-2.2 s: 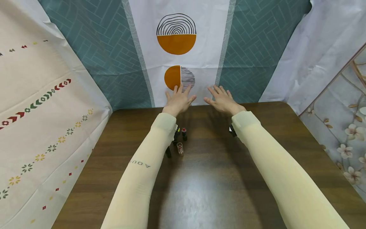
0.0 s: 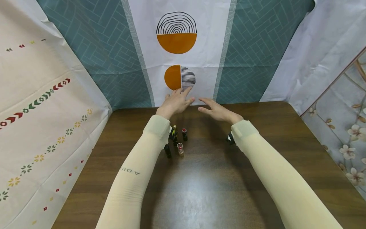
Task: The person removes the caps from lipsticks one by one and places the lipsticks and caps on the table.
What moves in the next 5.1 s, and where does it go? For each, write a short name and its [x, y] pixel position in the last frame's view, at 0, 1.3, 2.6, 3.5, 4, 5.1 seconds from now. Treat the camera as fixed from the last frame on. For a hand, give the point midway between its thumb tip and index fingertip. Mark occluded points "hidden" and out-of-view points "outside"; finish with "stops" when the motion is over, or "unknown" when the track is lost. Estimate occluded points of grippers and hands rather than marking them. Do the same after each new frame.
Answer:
left hand: [192, 92] [190, 107] [188, 124] [186, 130] [185, 132] [185, 127]

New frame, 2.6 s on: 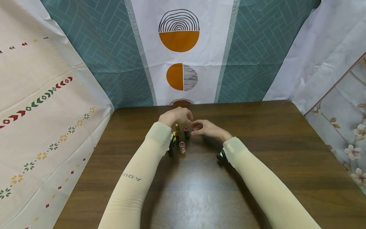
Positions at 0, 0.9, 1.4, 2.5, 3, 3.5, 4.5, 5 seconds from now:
red lipstick in black tube: [187, 135] [187, 135] [187, 135] [189, 131] [190, 122] [193, 120] [196, 117] [200, 112]
tinted lipstick cap with pink top: [186, 130] hidden hidden [188, 128] [190, 119] [191, 117] [194, 115] [198, 110]
left hand: [190, 123] [188, 129] [187, 131] [187, 126] [191, 119] [192, 116] [195, 114] [197, 110]
right hand: [189, 128] [187, 130] [186, 133] [187, 131] [189, 123] [191, 121] [195, 117] [200, 111]

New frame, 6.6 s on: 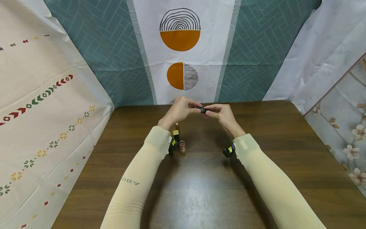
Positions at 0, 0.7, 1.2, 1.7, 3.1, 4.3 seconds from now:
red lipstick in black tube: [204, 111] [209, 109] [211, 108] [217, 108] [234, 117] [238, 125]
tinted lipstick cap with pink top: [200, 109] [195, 105] [197, 104] [201, 103] [222, 118] [230, 124]
left hand: [200, 109] [195, 106] [196, 105] [205, 103] [223, 118] [230, 125]
right hand: [203, 109] [210, 109] [212, 109] [216, 108] [232, 118] [236, 126]

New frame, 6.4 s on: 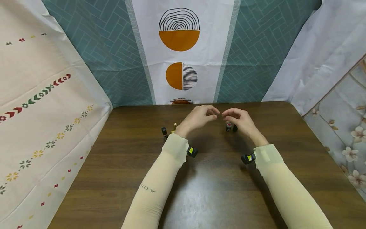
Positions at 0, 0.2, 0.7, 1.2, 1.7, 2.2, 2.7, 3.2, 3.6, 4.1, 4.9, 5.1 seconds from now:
lipstick in rose-gold tube: [181, 149] [181, 149] [181, 149] [181, 149] [181, 149] [181, 149] [182, 151] [183, 152] [183, 153] [186, 152] [193, 140] [195, 136]
clear lipstick cap: [180, 145] [180, 145] [180, 145] [180, 145] [180, 145] [180, 145] [181, 146] [182, 147] [182, 148] [185, 147] [189, 136] [191, 133]
left hand: [217, 116] [213, 116] [204, 118] [196, 124] [191, 132] [188, 141] [185, 147] [183, 150] [183, 148] [185, 145] [188, 137] [190, 134]
right hand: [223, 116] [219, 117] [212, 124] [207, 127] [204, 131] [198, 136] [196, 138] [191, 141] [190, 143] [188, 145] [190, 140] [193, 136]

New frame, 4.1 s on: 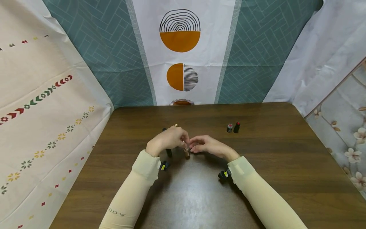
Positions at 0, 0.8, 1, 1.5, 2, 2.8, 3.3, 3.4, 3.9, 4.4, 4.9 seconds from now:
lipstick in rose-gold tube: [187, 153] [194, 141] [196, 137] [199, 131] [200, 130] [202, 131] [203, 133] [204, 133] [208, 131] [217, 127] [226, 125]
clear lipstick cap: [185, 148] [190, 137] [192, 134] [195, 129] [196, 129] [196, 129] [196, 128] [196, 127] [196, 125] [202, 126] [211, 125]
left hand: [185, 146] [189, 138] [190, 135] [194, 129] [195, 129] [193, 129] [194, 129] [193, 127] [194, 127] [200, 125] [211, 124]
right hand: [188, 146] [191, 141] [193, 136] [197, 130] [198, 130] [203, 132] [204, 135] [204, 135] [209, 133] [218, 130] [226, 128]

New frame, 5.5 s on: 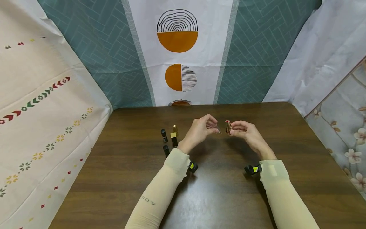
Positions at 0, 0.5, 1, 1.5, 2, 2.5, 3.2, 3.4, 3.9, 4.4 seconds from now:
lipstick in rose-gold tube: [229, 126] [234, 125] [238, 127] [238, 132] [238, 135] stops
clear lipstick cap: [216, 129] [220, 131] [224, 131] [227, 134] stops
left hand: [216, 127] [221, 128] [225, 129] [228, 131] [230, 135] [231, 135] [231, 134] [230, 134] [222, 132] [216, 130]
right hand: [230, 129] [235, 128] [238, 129] [238, 135] [238, 138] [237, 137] [237, 137] [237, 136] [242, 126] [237, 122]

